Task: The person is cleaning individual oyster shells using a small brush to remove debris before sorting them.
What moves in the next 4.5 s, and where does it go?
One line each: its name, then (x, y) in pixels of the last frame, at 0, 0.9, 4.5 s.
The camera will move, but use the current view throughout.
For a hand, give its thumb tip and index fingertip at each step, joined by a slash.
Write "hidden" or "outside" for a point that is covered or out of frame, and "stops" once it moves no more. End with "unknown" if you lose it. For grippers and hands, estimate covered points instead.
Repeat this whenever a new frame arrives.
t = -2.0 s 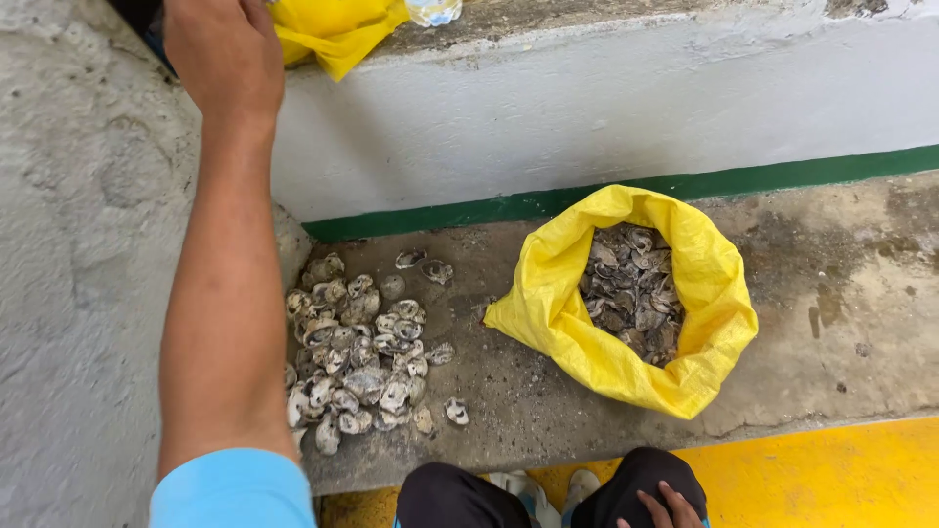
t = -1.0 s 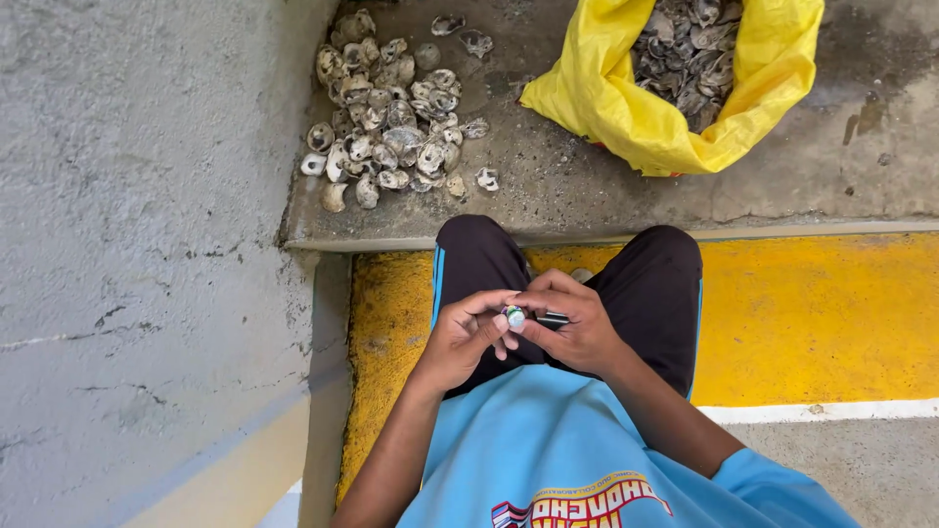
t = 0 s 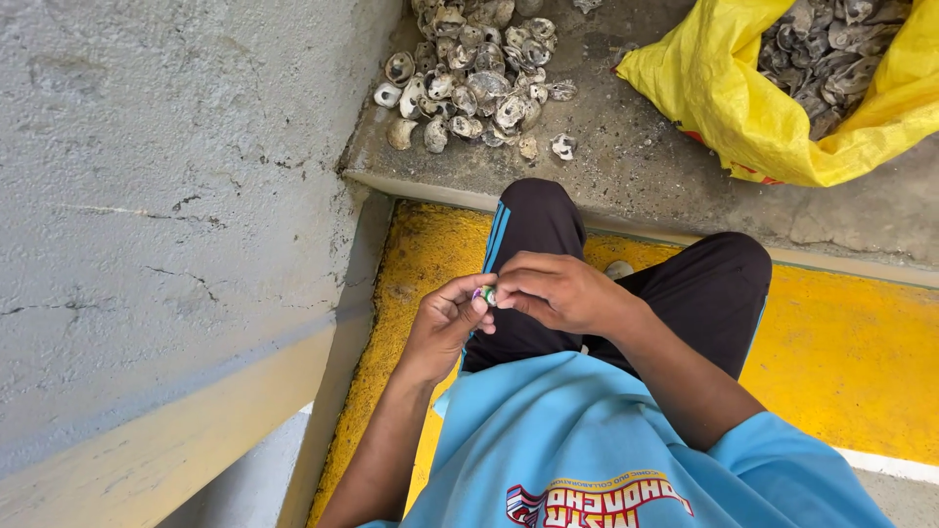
small green and purple candy roll: (486, 296) (436, 282) hidden
left hand: (484, 299)/(493, 283) (436, 284)/(443, 268) (624, 157)/(623, 145)
right hand: (503, 303)/(502, 292) (454, 285)/(453, 272) (617, 305)/(615, 304)

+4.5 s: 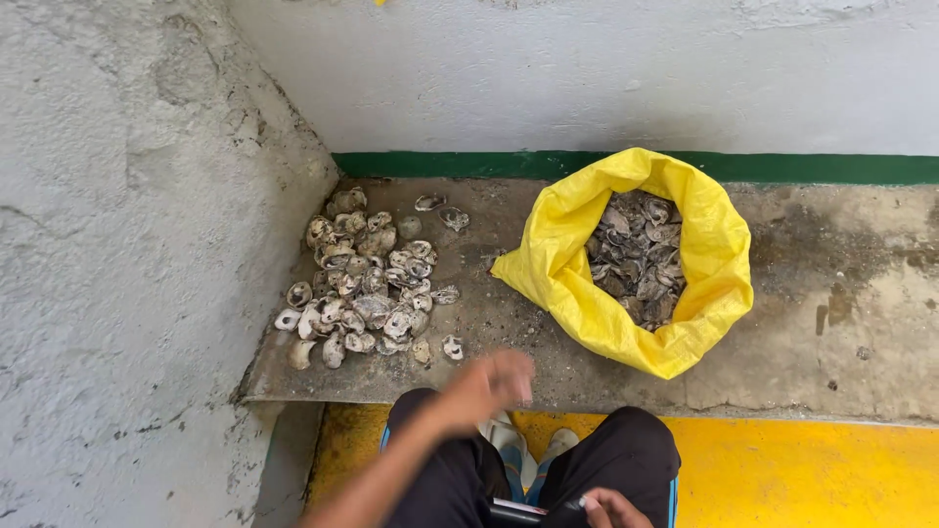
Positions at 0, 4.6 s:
left hand: (526, 388)/(530, 367) (469, 462)/(460, 432)
right hand: (590, 500)/(588, 498) (588, 450)/(608, 446)

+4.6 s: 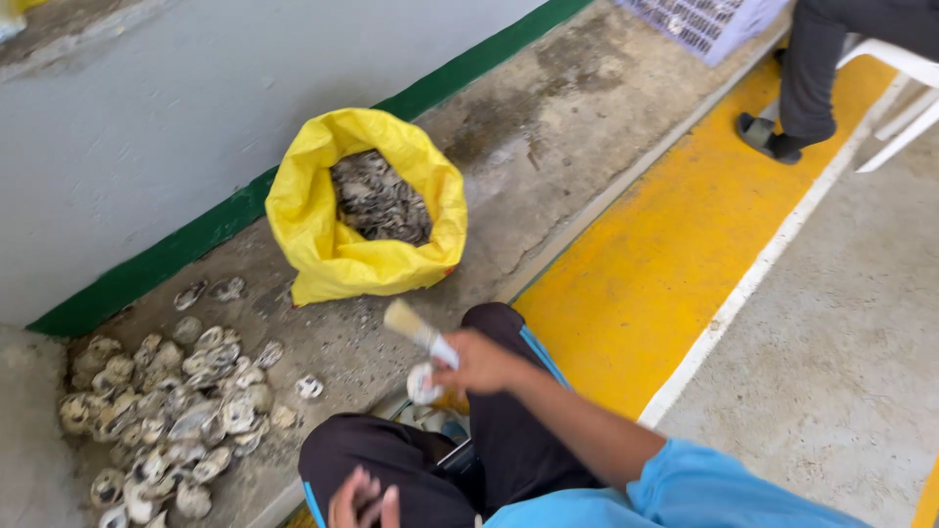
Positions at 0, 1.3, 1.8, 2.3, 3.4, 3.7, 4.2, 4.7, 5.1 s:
white oyster shell: (424, 384) (412, 390) (381, 400) (367, 399) (354, 400) (350, 393) (347, 406) (348, 407) (347, 415)
small brush with white and blue handle: (437, 345) (452, 356) (455, 345) (456, 331) (419, 412) (416, 405) (421, 363) (410, 404) (420, 374)
left hand: (384, 490)/(357, 476) (427, 401)/(395, 378) (397, 407)/(369, 384) (355, 397)/(362, 380) (360, 396)/(348, 378) (339, 393)/(331, 387) (329, 393)/(334, 381) (326, 407)/(332, 392) (323, 401)/(338, 393)
right hand: (429, 386)/(441, 369) (446, 367)/(448, 378) (446, 352)/(448, 363) (445, 339)/(449, 347) (444, 407)/(418, 402) (440, 407)/(414, 402) (424, 380)/(410, 367) (420, 401)/(404, 393) (424, 391)/(410, 379)

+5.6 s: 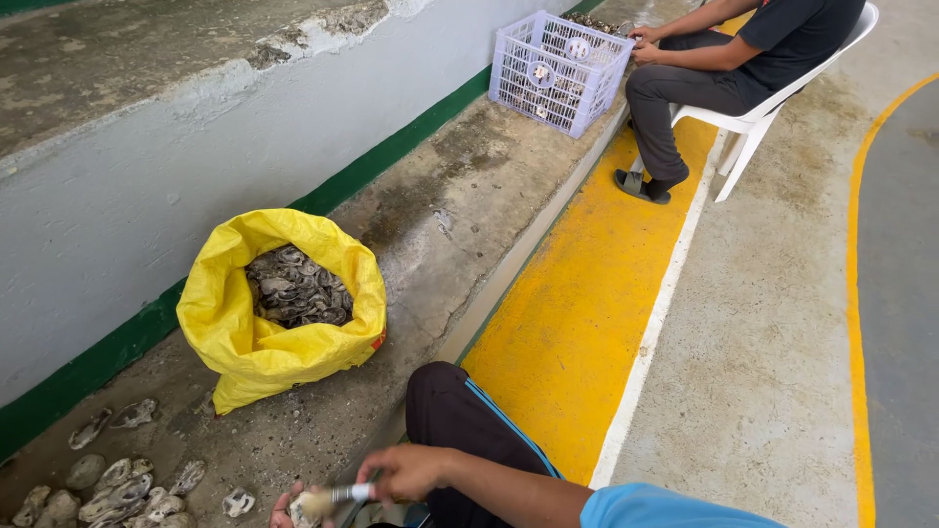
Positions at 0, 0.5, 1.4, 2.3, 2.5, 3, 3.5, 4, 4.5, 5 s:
white oyster shell: (304, 512) (307, 516) (323, 498) (322, 497) (322, 499) (320, 508) (321, 500) stops
small brush with white and blue handle: (362, 491) (367, 516) (377, 501) (379, 485) (378, 495) (374, 480) (381, 457) (369, 489) (372, 491) (369, 483)
left hand: (279, 513)/(290, 492) (275, 516)/(290, 493) (292, 510)/(305, 484) (293, 510)/(307, 483) (294, 513)/(309, 487) (295, 511)/(306, 492) (296, 500)/(311, 478) (296, 500)/(315, 477) (293, 502)/(313, 480) (289, 505)/(312, 480)
right hand: (375, 493)/(362, 487) (380, 503)/(366, 498) (390, 485)/(376, 483) (394, 483)/(381, 480) (394, 480)/(380, 477) (386, 476)/(375, 472) (391, 475)/(382, 466) (390, 496)/(377, 493) (386, 491)/(373, 489) (383, 472)/(370, 468)

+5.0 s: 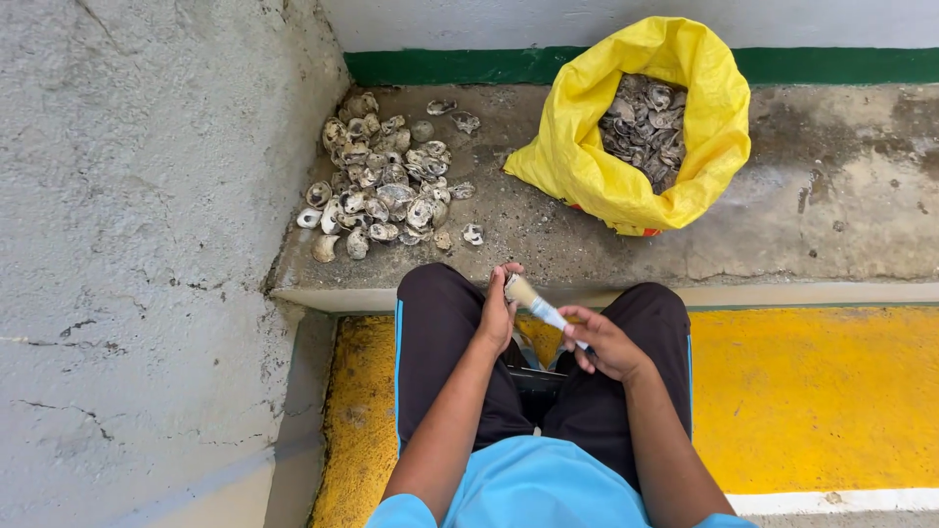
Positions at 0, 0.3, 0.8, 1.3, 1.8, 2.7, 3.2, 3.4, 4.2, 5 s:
white oyster shell: (512, 285) (514, 284) (517, 301) (499, 315) (520, 320) (582, 247) (567, 238) (565, 231) (542, 229) (539, 223)
small brush with white and blue handle: (552, 315) (548, 322) (555, 314) (544, 334) (570, 328) (656, 243) (637, 244) (644, 226) (617, 182) (590, 207)
left hand: (496, 270)/(518, 272) (495, 270)/(519, 271) (535, 299)/(531, 289) (521, 309)/(514, 304) (532, 306)/(525, 303) (592, 271)/(594, 223) (578, 259)/(574, 204) (568, 252)/(564, 209) (548, 246)/(534, 213) (541, 240)/(529, 203)
right hand: (569, 320)/(559, 307) (564, 328)/(554, 314) (567, 323)/(557, 310) (556, 355)/(546, 338) (587, 365)/(579, 333) (653, 259)/(640, 250) (635, 277)/(620, 260) (646, 254)/(629, 241) (603, 207)/(596, 198) (593, 222)/(584, 216)

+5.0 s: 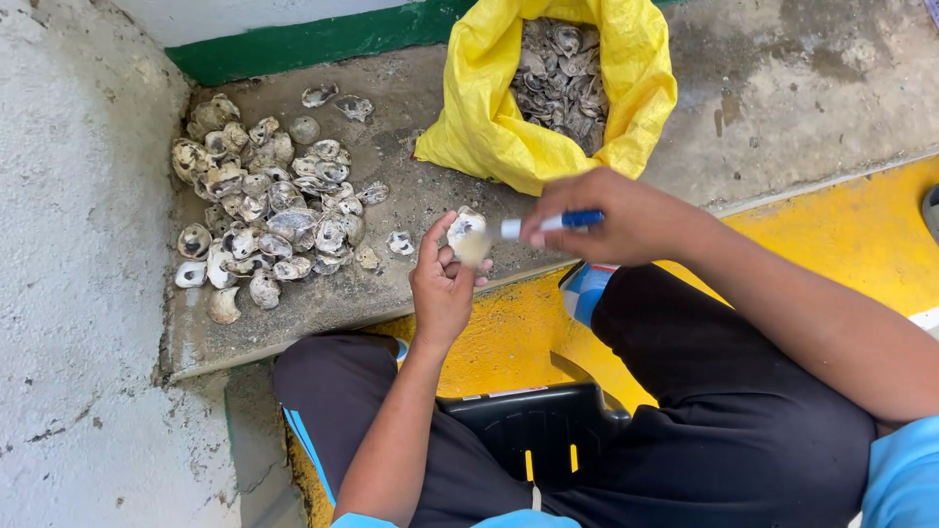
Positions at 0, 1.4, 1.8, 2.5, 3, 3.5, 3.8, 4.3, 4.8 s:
white oyster shell: (468, 233) (468, 235) (436, 241) (450, 239) (446, 243) (447, 251) (460, 248) stops
small brush with white and blue handle: (531, 226) (546, 193) (542, 183) (529, 213) (515, 223) (530, 217) (528, 201) (515, 238) (508, 223)
left hand: (475, 254)/(450, 212) (480, 254)/(454, 217) (413, 254)/(434, 221) (455, 247)/(441, 225) (451, 249)/(434, 231) (470, 256)/(453, 239) (484, 264)/(435, 222) stops
right hand: (539, 245)/(525, 237) (553, 216)/(539, 201) (563, 208)/(545, 203) (528, 235)/(517, 220) (525, 244)/(510, 230) (538, 236)/(522, 219) (531, 223)/(518, 208) (521, 245)/(506, 225) (514, 249)/(503, 230)

